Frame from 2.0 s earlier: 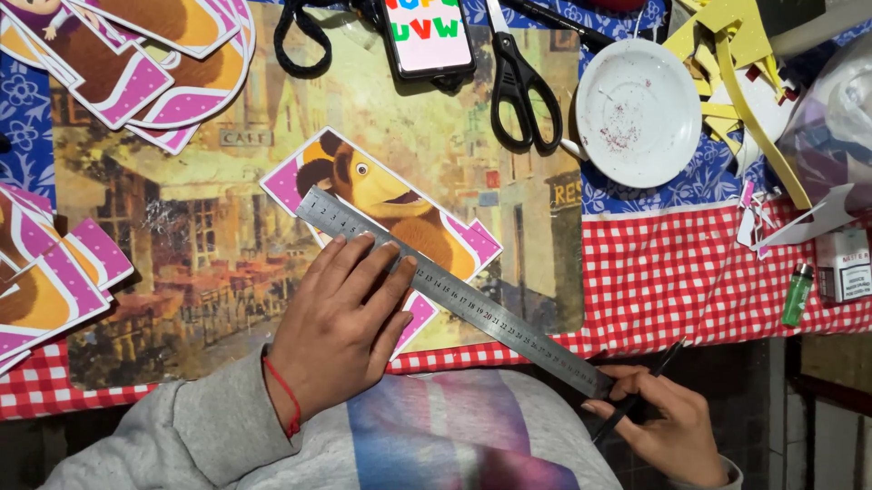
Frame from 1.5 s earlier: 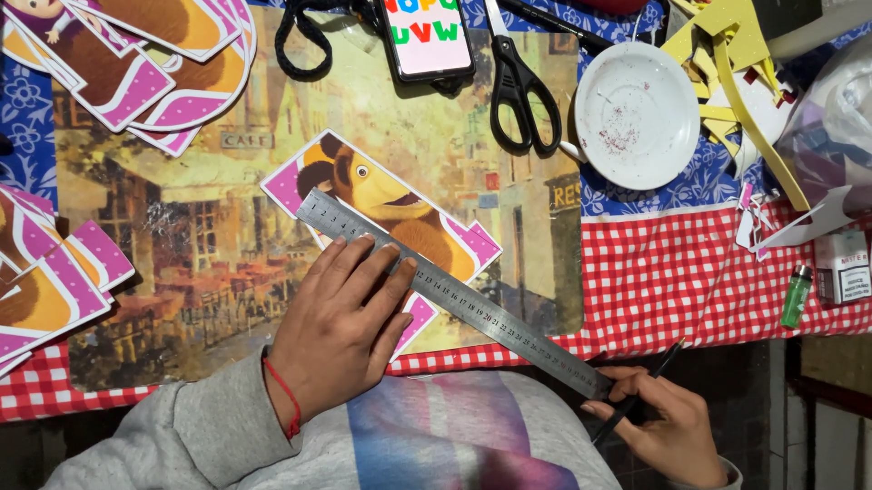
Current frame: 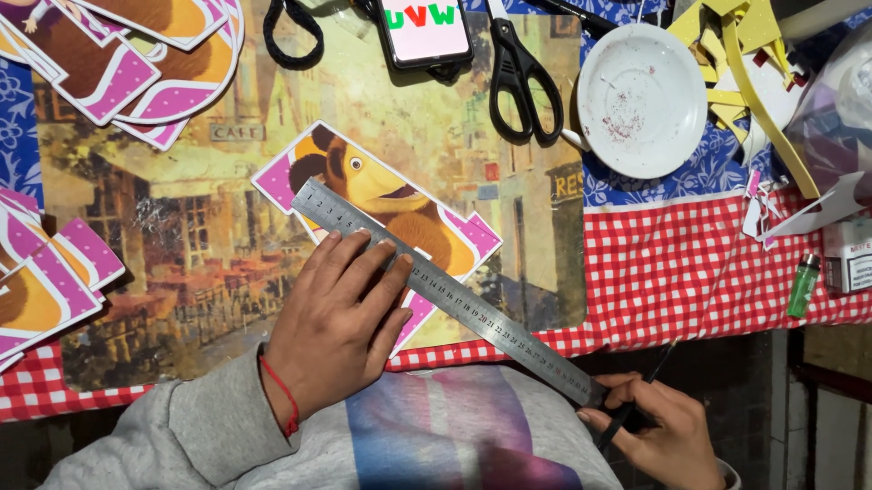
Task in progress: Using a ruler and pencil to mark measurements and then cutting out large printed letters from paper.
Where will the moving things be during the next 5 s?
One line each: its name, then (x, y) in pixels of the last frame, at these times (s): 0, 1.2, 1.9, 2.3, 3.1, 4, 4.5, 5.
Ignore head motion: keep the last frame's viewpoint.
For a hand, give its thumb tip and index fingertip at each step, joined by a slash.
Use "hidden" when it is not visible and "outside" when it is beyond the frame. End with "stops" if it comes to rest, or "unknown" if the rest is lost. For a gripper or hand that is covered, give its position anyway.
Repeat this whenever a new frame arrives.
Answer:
black pencil: (635, 399) (641, 395) (642, 397) (639, 398) (677, 387) (512, 253) (516, 255) (542, 270)
right hand: (589, 414)/(615, 406) (595, 401)/(627, 401) (594, 405)/(626, 405) (592, 408)/(624, 406) (667, 397)/(659, 381) (462, 259)/(460, 247) (469, 260)/(463, 251) (488, 279)/(490, 273)

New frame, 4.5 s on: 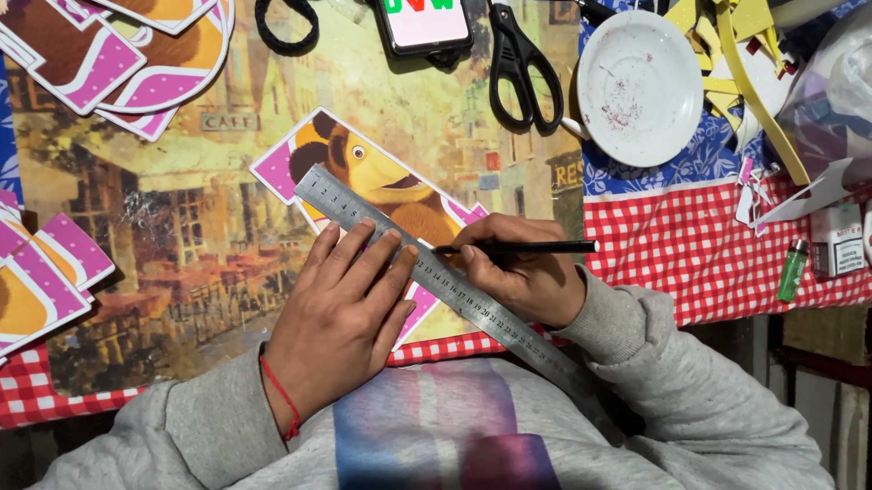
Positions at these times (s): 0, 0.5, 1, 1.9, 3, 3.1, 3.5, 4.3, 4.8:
steel ruler: (473, 304) (473, 306) (473, 305) (478, 259) (533, 334) (536, 339) (528, 325) (523, 316) (524, 316)
black pencil: (515, 248) (540, 261) (659, 251) (615, 370) (644, 374) (655, 376) (640, 374) (646, 373) (653, 372)
paper letter A with cartoon bear print: (381, 211) (381, 211) (381, 211) (382, 225) (365, 232) (367, 234) (372, 228) stops
left hand: (410, 303)/(408, 253) (410, 303)/(409, 253) (406, 302)/(406, 254) (405, 313)/(397, 286) (409, 325)/(411, 269) (418, 331)/(402, 252) (413, 315)/(412, 281) (399, 328)/(419, 294) (399, 327)/(418, 293)
right hand: (468, 254)/(462, 244) (487, 272)/(489, 267) (582, 238)/(573, 238) (565, 361)/(591, 335) (602, 381)/(612, 354) (608, 380)/(618, 353) (599, 369)/(609, 343) (605, 357)/(624, 335) (609, 357)/(631, 333)

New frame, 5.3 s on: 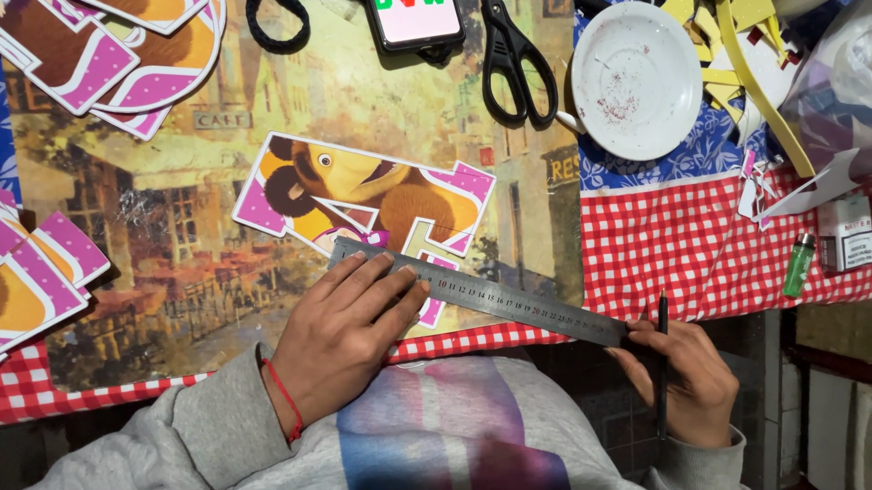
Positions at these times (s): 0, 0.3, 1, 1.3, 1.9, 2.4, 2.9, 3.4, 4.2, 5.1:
steel ruler: (529, 309) (529, 308) (531, 307) (530, 306) (519, 337) (503, 339) (504, 343) (503, 341) stops
black pencil: (662, 365) (665, 364) (679, 360) (678, 361) (651, 394) (634, 412) (629, 418) (633, 415) stops
left hand: (400, 318)/(421, 285) (398, 319)/(421, 285) (399, 318)/(421, 287) (399, 319)/(420, 286) (402, 322)/(415, 295) (411, 314)/(416, 284) (412, 313)/(417, 284) (413, 314)/(417, 284) (417, 310)/(419, 282) (420, 309)/(423, 272)
right hand: (616, 350)/(639, 328) (616, 349)/(641, 325) (632, 347)/(659, 320) (633, 355)/(654, 326) (616, 399)/(629, 366) (592, 416)/(606, 387) (587, 422)/(599, 394) (588, 420)/(603, 393) stops

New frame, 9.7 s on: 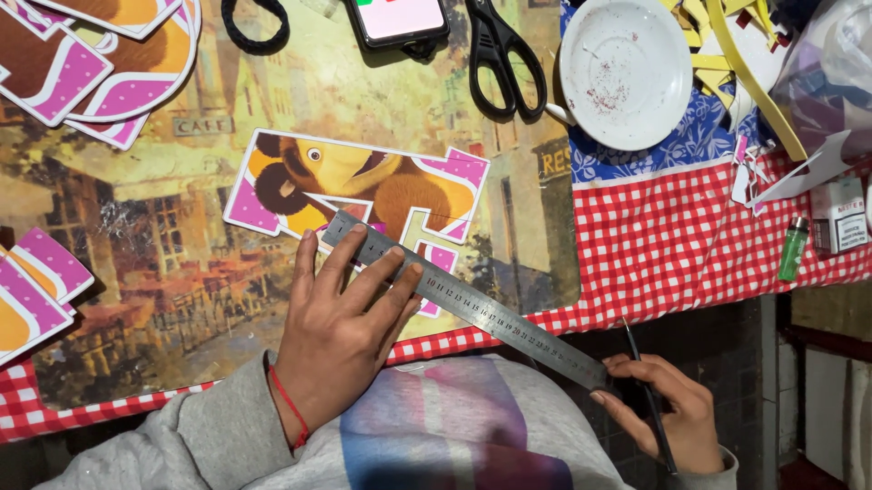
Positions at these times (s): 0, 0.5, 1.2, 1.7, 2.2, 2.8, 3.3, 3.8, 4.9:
black pencil: (649, 395) (651, 395) (711, 386) (522, 239) (507, 238) (504, 238) (502, 237) (531, 261) (533, 281)
right hand: (599, 395)/(616, 368) (601, 395)/(618, 366) (731, 383)/(678, 329) (465, 250)/(458, 234) (453, 250)/(448, 240) (452, 250)/(448, 241) (448, 249)/(447, 240) (474, 273)/(478, 265) (482, 281)/(481, 273)

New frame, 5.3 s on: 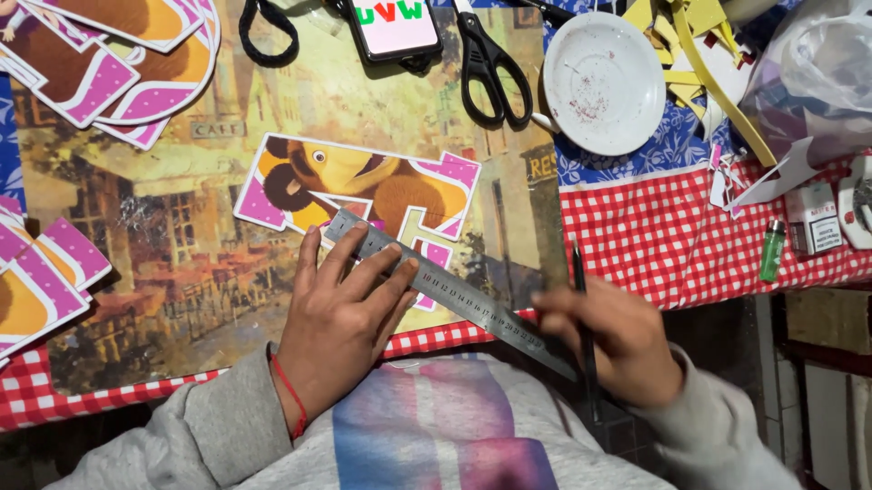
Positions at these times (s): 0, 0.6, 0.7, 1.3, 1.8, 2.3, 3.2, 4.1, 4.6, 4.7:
steel ruler: (496, 320) (502, 283) (522, 259) (473, 289) (430, 308) (433, 314) (415, 291) stops
black pencil: (585, 331) (624, 389) (646, 364) (605, 360) (553, 359) (557, 361) (552, 340) (591, 335) (590, 344) (591, 344)
left hand: (409, 299)/(412, 266) (415, 319)/(419, 287) (421, 353)/(410, 328) (306, 279)/(290, 264) (365, 297)/(344, 270) (374, 318)/(320, 224) (389, 338)/(376, 278) (391, 340)/(376, 283) stops
right hand: (549, 322)/(548, 294) (581, 366)/(603, 335) (591, 359)/(617, 328) (559, 355)/(574, 328) (501, 352)/(516, 330) (505, 351)/(522, 330) (500, 329)/(518, 307) (543, 343)/(565, 313) (547, 342)/(562, 322) (549, 341)/(562, 323)

